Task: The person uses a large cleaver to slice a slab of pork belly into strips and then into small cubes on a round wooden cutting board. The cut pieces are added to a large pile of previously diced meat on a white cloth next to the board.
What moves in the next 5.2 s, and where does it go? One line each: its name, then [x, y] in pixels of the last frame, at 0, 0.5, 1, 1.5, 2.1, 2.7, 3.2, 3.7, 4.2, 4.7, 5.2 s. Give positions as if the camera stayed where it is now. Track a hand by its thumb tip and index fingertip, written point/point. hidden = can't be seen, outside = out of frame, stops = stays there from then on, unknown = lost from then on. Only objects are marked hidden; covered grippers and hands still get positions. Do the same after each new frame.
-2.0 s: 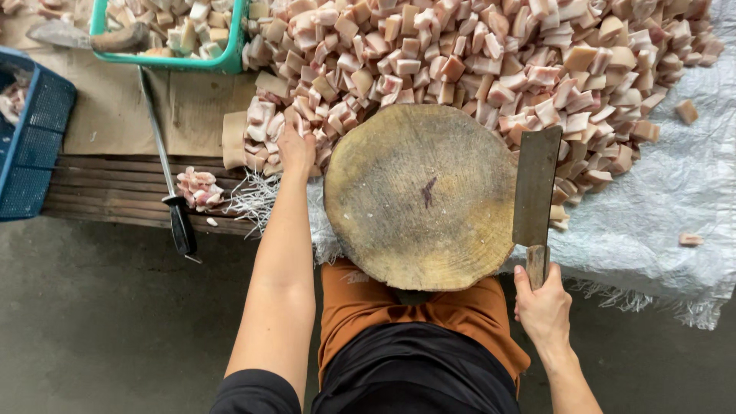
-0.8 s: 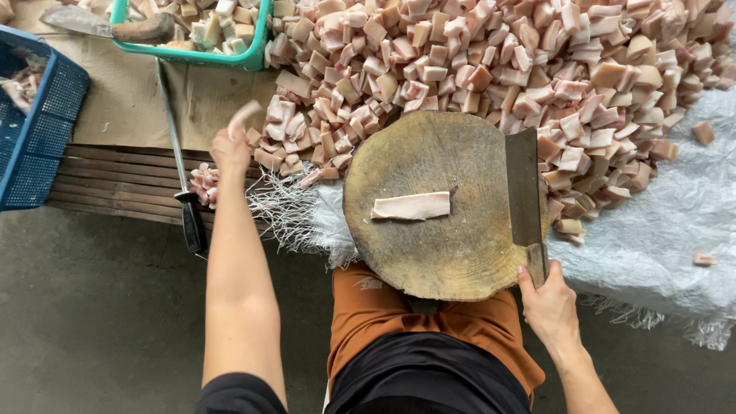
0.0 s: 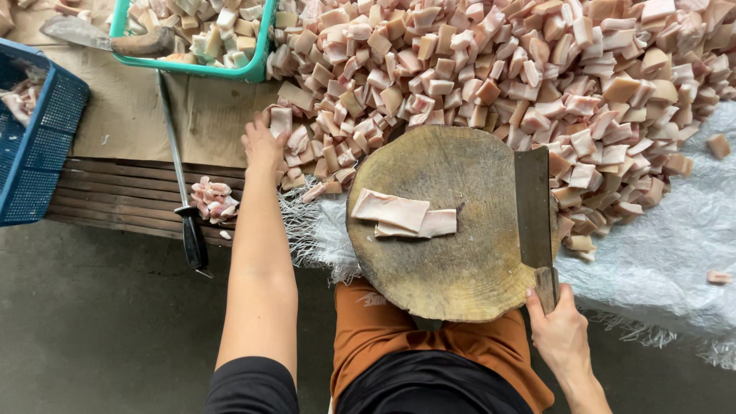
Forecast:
large cleaver: [535, 222] [537, 210] [483, 182] [485, 183] [486, 185] [482, 179] [487, 182] [486, 187] [485, 187] [483, 185] [486, 193]
short white pork strip: [279, 121] [250, 98] [398, 179] stops
narrow pork strip with tan skin: [296, 95] [296, 95] [296, 95] [296, 95] [266, 83] [455, 179] stops
red-streaked pork strip: hidden hidden hidden hidden hidden hidden hidden hidden hidden [326, 111] [389, 174]
left hand: [286, 135]/[267, 111] [259, 108]/[257, 101] [316, 124]/[307, 92] [278, 109]/[281, 97] [277, 97]/[270, 94] [344, 171]/[346, 154] [307, 133]/[329, 119] [316, 75]/[303, 83] [365, 2]/[362, 5] [311, 95]/[317, 74] [290, 76]/[291, 79]
right hand: [527, 290]/[544, 294] [531, 279]/[541, 286] [491, 241]/[511, 233] [493, 248]/[511, 247] [494, 249]/[509, 254] [490, 244]/[509, 238] [492, 247]/[522, 240] [493, 253]/[510, 253] [493, 253]/[508, 252] [491, 250]/[508, 246] [493, 255]/[511, 254]

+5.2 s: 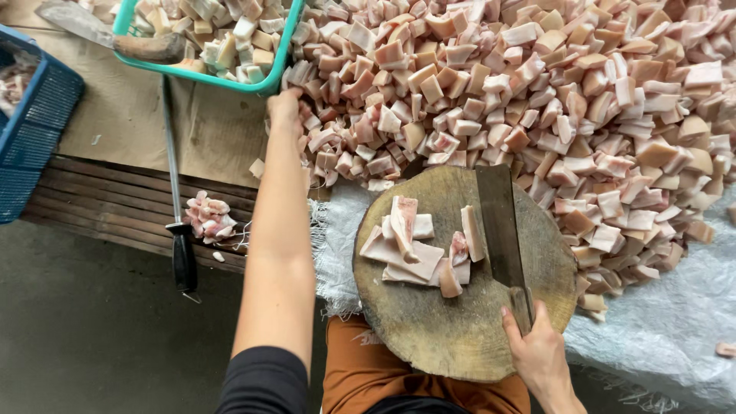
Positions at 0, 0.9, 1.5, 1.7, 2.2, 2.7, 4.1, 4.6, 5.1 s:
large cleaver: [503, 238] [505, 233] [503, 229] [501, 229] [500, 227] [498, 225] [557, 279] [545, 270] [543, 274]
twisted pink pork strip: [454, 262] [454, 262] [454, 262] [454, 262] [454, 262] [454, 262] [441, 257] [476, 254] [482, 254]
left hand: [301, 86]/[302, 88] [348, 132]/[311, 90] [308, 199]/[278, 151] [306, 203]/[296, 172] [315, 108]/[269, 75] [340, 110]/[317, 72] [448, 272]/[448, 260] [460, 217]/[447, 203] [468, 272]/[455, 255]
right hand: [505, 309]/[523, 307] [504, 308]/[528, 302] [502, 303]/[528, 295] [500, 302]/[526, 292] [500, 302]/[522, 295] [500, 298]/[520, 293] [545, 353]/[557, 349] [539, 343]/[554, 338] [537, 350]/[550, 337]

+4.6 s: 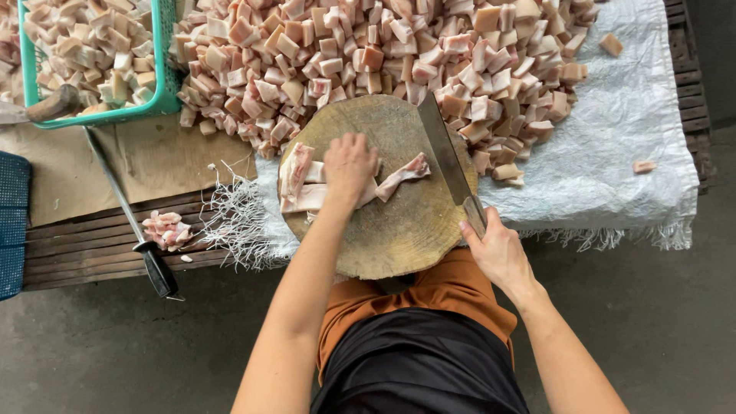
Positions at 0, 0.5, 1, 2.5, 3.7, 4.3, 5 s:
large cleaver: [447, 161] [442, 163] [410, 158] [420, 161] [491, 143] [485, 167] [455, 164]
narrow pork strip with tan skin: [368, 148] [368, 148] [368, 148] [368, 148] [368, 148] [361, 164] [356, 179]
left hand: [375, 151]/[361, 144] [396, 192]/[381, 184] [388, 195]/[381, 187] [388, 173]/[383, 162] [418, 173]/[411, 135] [430, 81]/[432, 66] [343, 189]/[337, 173]
right hand: [462, 222]/[480, 215] [458, 226]/[472, 214] [438, 218]/[457, 211] [449, 221]/[459, 215] [492, 213]/[493, 215] [487, 236]/[496, 240] [470, 227]/[485, 221]

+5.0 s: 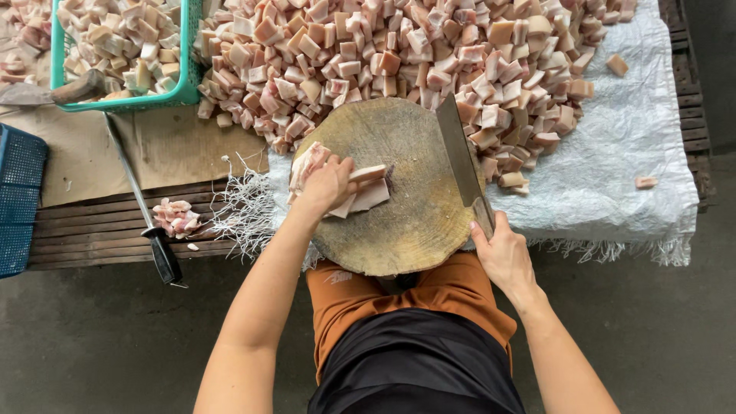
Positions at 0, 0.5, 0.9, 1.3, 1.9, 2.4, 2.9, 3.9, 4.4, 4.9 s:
large cleaver: [461, 162] [460, 160] [442, 104] [431, 150] [419, 153] [406, 169] [442, 159] [425, 91] [452, 84] [450, 90]
long flat pork strip: [366, 199] hidden hidden hidden hidden [369, 215] [354, 195] stops
wide flat pork strip: [320, 195] [320, 195] [320, 195] [320, 195] [320, 195] [320, 195] [379, 144] [398, 173] [399, 168] [402, 166]
narrow pork strip with tan skin: [366, 174] [405, 151] [412, 159] [408, 164] [401, 167] hidden hidden hidden hidden hidden
left hand: [353, 184]/[347, 169] [394, 165]/[388, 150] [398, 163]/[395, 158] [399, 165]/[396, 160] [397, 167]/[393, 156] [376, 215]/[371, 203] [359, 156]/[352, 128] [375, 184]/[370, 179] [377, 177]/[375, 175] [385, 172]/[383, 167]
right hand: [474, 222]/[488, 218] [471, 221]/[483, 217] [458, 201]/[471, 194] [453, 211]/[466, 208] [441, 209]/[452, 211] [436, 226]/[445, 219] [456, 221]/[470, 220] [443, 201]/[455, 194] [459, 192]/[472, 194] [461, 193]/[471, 195]

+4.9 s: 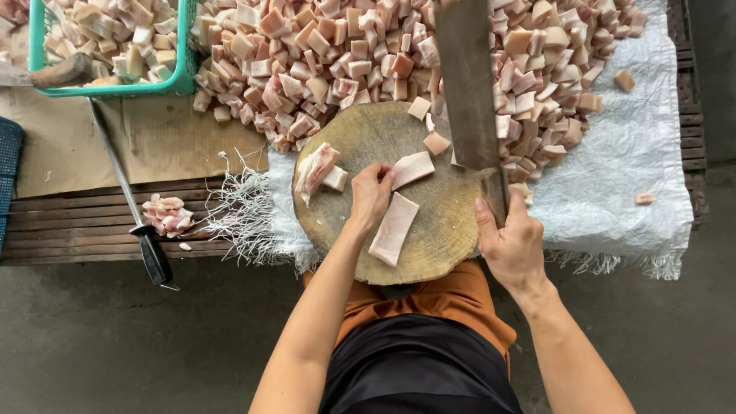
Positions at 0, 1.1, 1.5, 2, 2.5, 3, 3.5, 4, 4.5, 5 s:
large cleaver: [471, 98] [445, 143] [403, 189] [438, 137] [427, 159] [423, 169] [408, 178] [400, 166] [420, 172] [391, 182]
long flat pork strip: [393, 229] [393, 229] [396, 253] [396, 198] [385, 199] [384, 195] [380, 195] [387, 191] [381, 206] [381, 204]
left hand: [390, 175]/[388, 169] [384, 177]/[378, 173] [384, 256]/[374, 243] [375, 188]/[370, 180] [369, 187]/[362, 184] [376, 182]/[369, 181] [374, 179]/[368, 178] [380, 181]/[375, 180] [376, 201]/[381, 179] [386, 201]/[378, 185]
right hand: [476, 207]/[484, 208] [464, 223]/[470, 218] [438, 247]/[447, 235] [460, 235]/[471, 227] [452, 231]/[463, 225] [450, 234]/[459, 230] [436, 241]/[449, 232] [423, 236]/[439, 231] [446, 239]/[453, 239] [418, 242]/[436, 234]

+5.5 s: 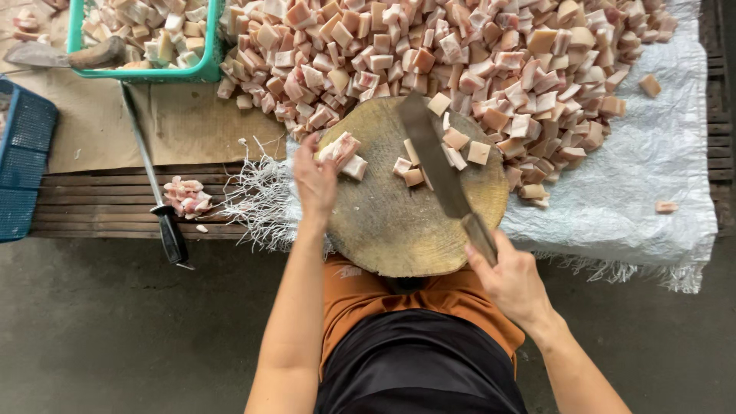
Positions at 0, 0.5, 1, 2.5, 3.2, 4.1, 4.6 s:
large cleaver: [438, 167] [448, 176] [451, 174] [444, 134] [482, 137] [445, 178] [417, 183]
short white pork strip: [352, 167] [352, 167] [352, 167] [352, 167] [352, 167] [408, 189] [408, 192]
red-streaked pork strip: [337, 151] [357, 158] [414, 183] [408, 182] [409, 175] hidden hidden
left hand: [333, 154]/[321, 138] [351, 170]/[352, 164] [400, 185]/[378, 158] [396, 185]/[393, 178] [394, 179]/[394, 164] [399, 191]/[390, 179] [393, 189]/[386, 185]
right hand: [470, 249]/[479, 235] [466, 237]/[479, 224] [466, 238]/[476, 229] [465, 232]/[478, 217] [483, 231]/[488, 230] [464, 243]/[475, 239] [442, 243]/[460, 234]

